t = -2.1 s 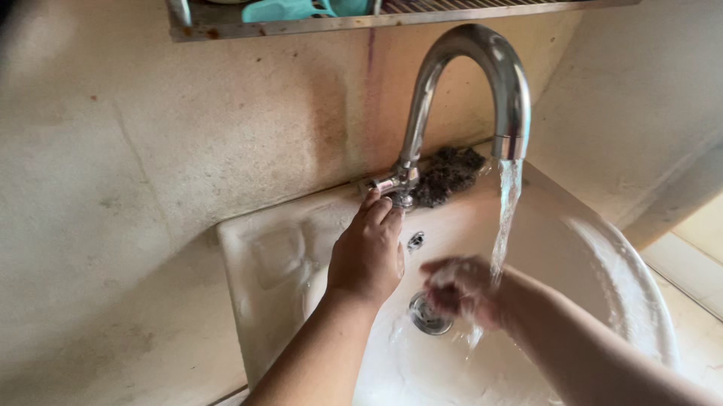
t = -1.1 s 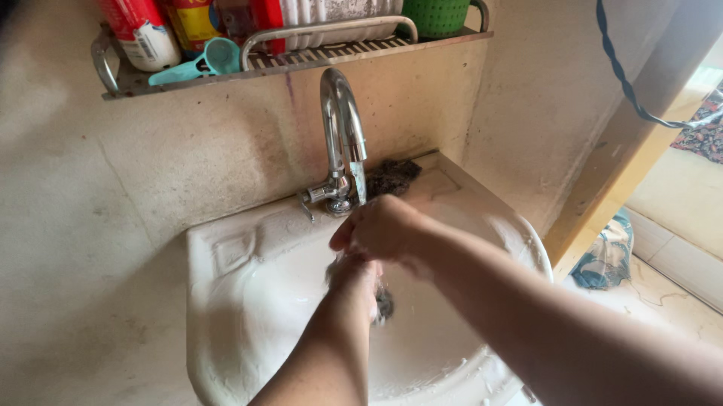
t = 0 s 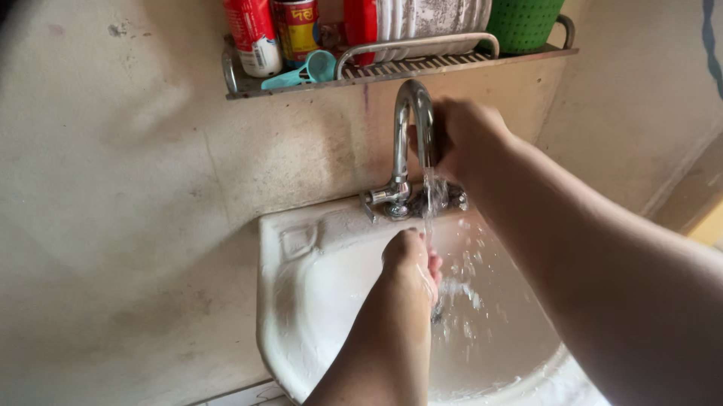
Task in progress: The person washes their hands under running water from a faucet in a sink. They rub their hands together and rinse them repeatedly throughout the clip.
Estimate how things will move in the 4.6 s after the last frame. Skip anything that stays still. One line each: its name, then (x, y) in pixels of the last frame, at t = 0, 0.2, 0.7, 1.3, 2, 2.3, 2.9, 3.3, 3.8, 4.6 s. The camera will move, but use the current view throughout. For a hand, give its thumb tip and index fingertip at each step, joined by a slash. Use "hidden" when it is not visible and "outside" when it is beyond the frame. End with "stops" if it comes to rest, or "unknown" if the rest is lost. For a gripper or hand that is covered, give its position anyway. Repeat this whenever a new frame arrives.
left hand: (418, 238)/(428, 238) (415, 240)/(423, 247) (415, 246)/(428, 251) (439, 220)/(447, 225) (431, 263)/(427, 271) (436, 259)/(436, 266) (434, 272)/(436, 272) (408, 247)/(411, 244) (400, 242)/(396, 262) (361, 237)/(380, 243)
right hand: (440, 103)/(430, 109) (392, 104)/(408, 118) (438, 233)/(424, 245) (449, 123)/(436, 131) (413, 232)/(402, 248) (411, 244)/(398, 250) (419, 266)/(397, 262) (391, 293)/(381, 276) (385, 290)/(389, 274) (381, 231)/(385, 242)

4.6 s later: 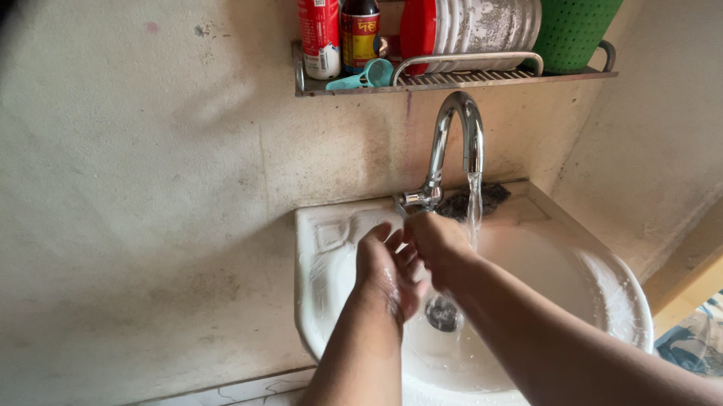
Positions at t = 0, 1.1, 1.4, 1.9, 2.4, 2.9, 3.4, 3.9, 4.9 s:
left hand: (392, 231)/(410, 239) (344, 200)/(395, 177) (350, 259)/(396, 220) (459, 246)/(504, 236) (523, 219)/(550, 204) (516, 220)/(569, 207) (535, 235)/(575, 225) (543, 249)/(587, 244) (508, 249)/(573, 245)
right hand: (410, 228)/(412, 239) (344, 182)/(348, 176) (376, 251)/(371, 231) (509, 252)/(484, 238) (548, 220)/(533, 197) (552, 220)/(547, 194) (568, 226)/(559, 193) (550, 248)/(532, 203) (538, 329)/(507, 252)

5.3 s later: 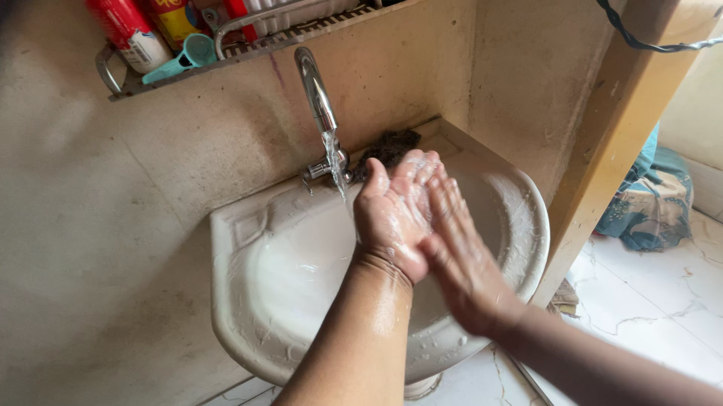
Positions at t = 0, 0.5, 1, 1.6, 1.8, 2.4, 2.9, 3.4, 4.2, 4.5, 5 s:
left hand: (367, 160)/(422, 151) (357, 204)/(393, 202) (332, 227)/(363, 215) (369, 229)/(397, 223) (422, 222)/(442, 230) (445, 206)/(450, 221) (434, 198)/(446, 213) (410, 174)/(428, 187) (370, 193)/(392, 206) (348, 193)/(375, 205) (288, 219)/(311, 233)
right hand: (431, 240)/(440, 181) (419, 173)/(398, 188) (384, 208)/(370, 219) (412, 209)/(403, 208) (427, 197)/(417, 208) (451, 295)/(459, 256) (464, 279)/(480, 244) (494, 253)/(501, 197) (350, 385)/(355, 357) (363, 374)/(370, 329) (338, 258)/(341, 267)

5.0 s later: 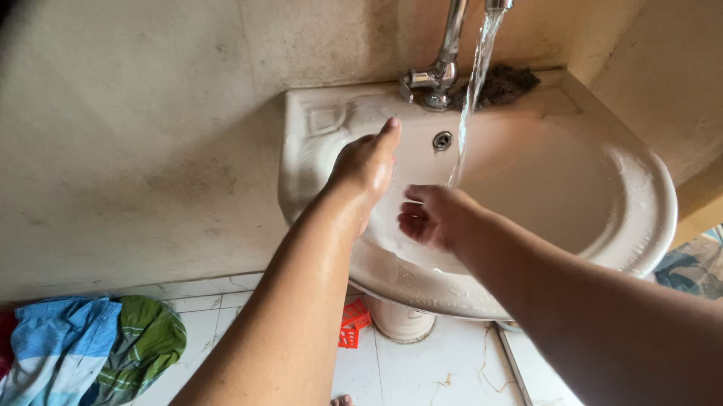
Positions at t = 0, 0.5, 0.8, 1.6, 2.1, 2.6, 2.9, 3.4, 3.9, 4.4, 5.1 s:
left hand: (394, 122)/(401, 149) (387, 183)/(378, 192) (385, 175)/(368, 174) (447, 34)/(450, 70) (467, 72)/(479, 94) (467, 48)/(480, 72) (458, 98)/(473, 114) (463, 98)/(479, 118) (432, 117)/(449, 137) (447, 121)/(465, 144) (425, 128)/(448, 152)
right hand: (406, 188)/(405, 198) (452, 156)/(443, 156) (458, 147)/(451, 152) outside (461, 67)/(459, 80) (530, 30)/(509, 24) outside (504, 128)/(478, 123) (489, 73)/(472, 75) (472, 138)/(445, 144) (466, 109)/(453, 111)

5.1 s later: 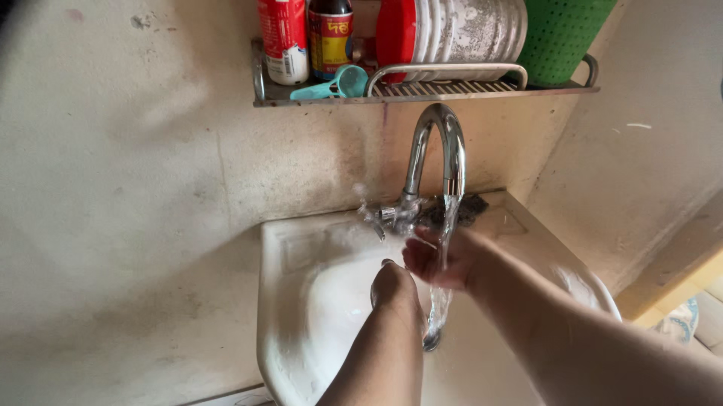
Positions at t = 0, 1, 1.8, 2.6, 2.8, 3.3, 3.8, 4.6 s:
left hand: (394, 251)/(416, 269) (413, 233)/(436, 258) (436, 303)/(430, 287) (414, 232)/(434, 251) (416, 227)/(434, 245) (414, 229)/(430, 239) (415, 248)/(430, 256) (401, 290)/(406, 289)
right hand: (426, 226)/(415, 229) (467, 252)/(455, 255) (433, 230)/(425, 237) (430, 231)/(419, 238) (423, 229)/(416, 236) (422, 240)/(417, 229) (408, 247)/(400, 248) (398, 290)/(383, 311)

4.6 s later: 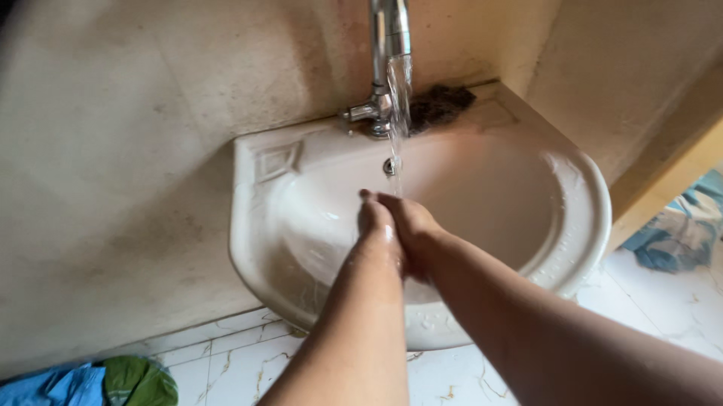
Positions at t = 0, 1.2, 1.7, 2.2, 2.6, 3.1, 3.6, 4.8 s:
left hand: (383, 194)/(391, 196) (321, 195)/(283, 143) (380, 223)/(396, 187) (420, 172)/(434, 181) (429, 155)/(452, 178) (396, 149)/(410, 162) (365, 169)/(371, 159) (304, 132)/(315, 142)
right hand: (374, 190)/(362, 214) (415, 193)/(406, 191) (427, 194)/(425, 183) (401, 159)/(397, 156) (409, 159)/(400, 169) (448, 175)/(437, 178) (445, 240)/(476, 271) (345, 323)/(327, 287)

